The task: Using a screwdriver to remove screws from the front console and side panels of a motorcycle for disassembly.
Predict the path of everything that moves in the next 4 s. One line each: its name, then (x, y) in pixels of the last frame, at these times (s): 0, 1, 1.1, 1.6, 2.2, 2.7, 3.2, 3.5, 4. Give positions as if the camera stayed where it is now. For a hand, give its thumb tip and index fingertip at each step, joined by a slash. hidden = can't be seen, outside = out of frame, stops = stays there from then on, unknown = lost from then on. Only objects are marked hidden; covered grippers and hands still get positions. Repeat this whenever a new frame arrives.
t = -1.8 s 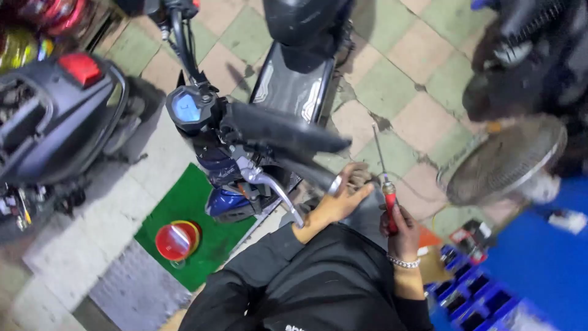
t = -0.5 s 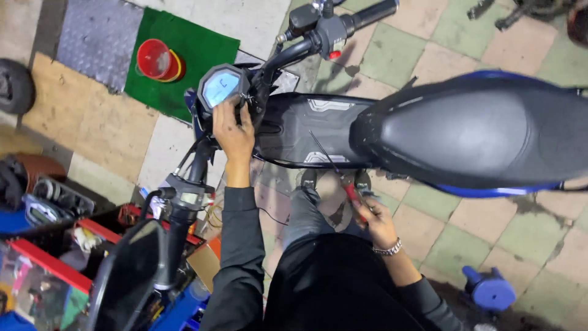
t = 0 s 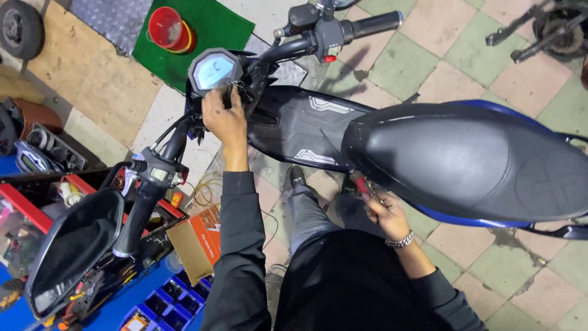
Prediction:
red-handled screwdriver: (356, 177) (335, 162) (335, 162) (338, 167) (385, 175) (390, 182) (416, 199) (421, 210) (416, 212)
keys with black remote fob: (238, 90) (232, 90) (232, 90) (228, 78) (333, 188) (349, 197) (349, 205) (355, 215) (357, 221)
left hand: (233, 86)/(228, 91) (236, 96)/(230, 83) (238, 93)/(228, 83) (237, 82)/(220, 75) (321, 195)/(320, 177) (332, 199)/(335, 203) (355, 222)/(343, 222) (362, 233)/(348, 234) (362, 238)/(348, 238)
right hand: (363, 193)/(369, 210) (343, 183)/(343, 196) (343, 183)/(343, 195) (340, 193)/(343, 202) (335, 204)/(336, 175) (351, 208)/(353, 188) (368, 219)/(370, 189) (373, 224)/(376, 195) (367, 225)/(370, 199)

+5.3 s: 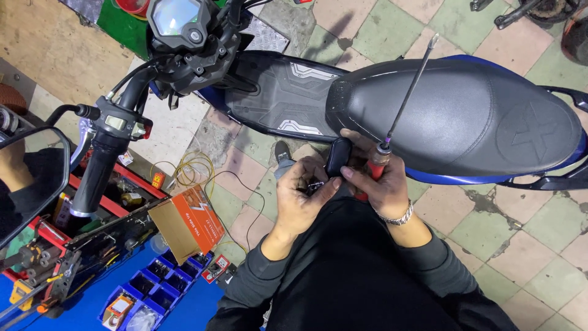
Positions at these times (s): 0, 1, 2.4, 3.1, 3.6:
red-handled screwdriver: (389, 137) (413, 162) (331, 181) (213, 107) (202, 100)
keys with black remote fob: (334, 162) (385, 166) (290, 111) stops
left hand: (338, 177)/(322, 177) (385, 171)/(377, 172) (300, 123)/(296, 126) (193, 82)/(200, 81) (173, 64)/(185, 67)
right hand: (342, 169)/(345, 134) (390, 170)/(398, 170) (329, 187)/(335, 175) (226, 124)/(226, 118) (212, 114)/(211, 107)

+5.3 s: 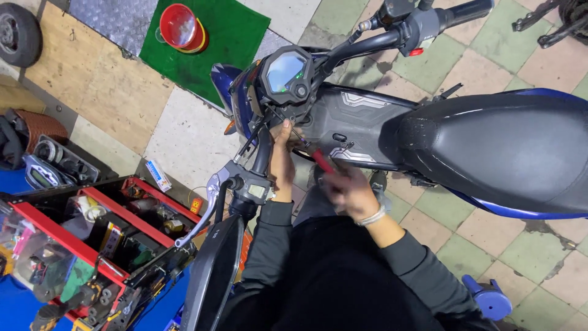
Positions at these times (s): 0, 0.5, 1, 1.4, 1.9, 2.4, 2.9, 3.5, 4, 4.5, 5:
red-handled screwdriver: (309, 149) (306, 151) (310, 148) (310, 146) (302, 140) (312, 152) (313, 150) (320, 132) (324, 134) (359, 193) (356, 196)
left hand: (289, 119)/(294, 121) (284, 121)/(290, 120) (280, 118)/(289, 117) (297, 123)/(298, 124) (294, 125)/(298, 121) (295, 118)/(292, 119) (289, 117)/(292, 116) (270, 97)/(279, 96) (272, 101)/(280, 104) (335, 156)/(336, 160) (322, 144)/(319, 147)
right hand: (324, 174)/(331, 159) (331, 174)/(332, 174) (327, 176)/(328, 153) (327, 169)/(330, 157) (310, 162)/(323, 153) (291, 143)/(293, 149) (293, 139)/(297, 140) (303, 122)/(309, 119) (308, 120)/(311, 120) (344, 189)/(346, 188) (358, 209)/(360, 196)

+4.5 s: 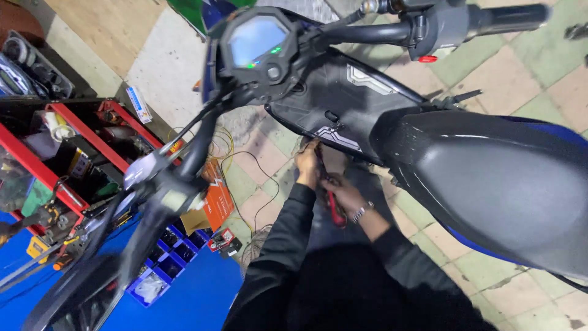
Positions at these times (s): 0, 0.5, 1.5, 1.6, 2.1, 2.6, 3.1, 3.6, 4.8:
red-handled screwdriver: (328, 187) (330, 183) (253, 164) (253, 164) (247, 168) (251, 167) (254, 167) stops
left hand: (318, 136)/(318, 139) (312, 115)/(309, 117) (238, 135)/(244, 125) (238, 135)/(243, 126) (238, 143)/(241, 153) (231, 143)/(238, 147) (262, 176)/(257, 168) (262, 180)/(262, 166) (264, 184)/(270, 162)
right hand: (313, 179)/(318, 176) (327, 198)/(334, 183) (267, 187)/(264, 172) (266, 187)/(261, 173) (259, 191)/(260, 168) (267, 202)/(269, 191) (269, 199)/(262, 192) (271, 198)/(271, 191) (274, 197)/(276, 189)

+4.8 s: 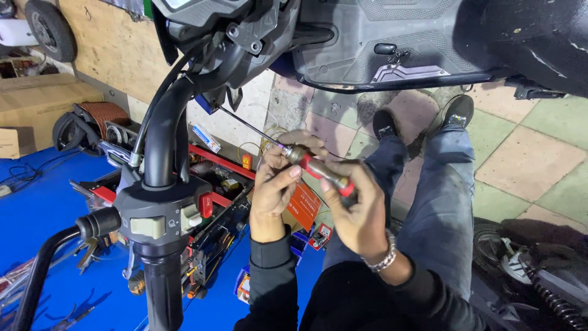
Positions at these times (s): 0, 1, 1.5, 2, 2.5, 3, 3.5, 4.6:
red-handled screwdriver: (288, 150) (294, 150) (294, 151) (305, 147) (391, 130) (318, 126) (277, 111) (278, 107)
left hand: (308, 170)/(306, 138) (262, 135)/(265, 141) (225, 116)/(225, 105) (229, 121)/(228, 112) (355, 59)/(357, 61) (295, 107)/(300, 108) (259, 93)/(260, 89) (275, 104)/(277, 109)
right hand: (328, 183)/(327, 171) (323, 177)/(324, 163) (317, 178)/(317, 154) (338, 173)/(338, 153) (398, 151)/(407, 137) (333, 143)/(332, 133) (295, 130)/(295, 125) (299, 128)/(295, 111)

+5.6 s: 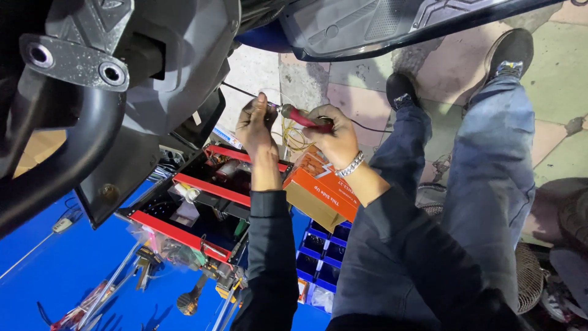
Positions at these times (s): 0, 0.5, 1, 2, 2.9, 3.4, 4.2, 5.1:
red-handled screwdriver: (280, 109) (278, 115) (280, 113) (292, 126) (373, 149) (292, 170) (272, 222) (268, 229)
left hand: (259, 98)/(260, 102) (255, 95)/(256, 104) (258, 101)/(258, 107) (231, 91)/(237, 84) (323, 108)/(330, 110) (250, 142)/(248, 127) (215, 195)/(208, 181) (210, 197)/(209, 181)
right hand: (305, 129)/(309, 115) (299, 137)/(308, 122) (308, 121)/(311, 114) (313, 142)/(315, 132) (394, 167)/(391, 156) (325, 186)/(318, 180) (322, 261)/(307, 234) (324, 256)/(328, 293)

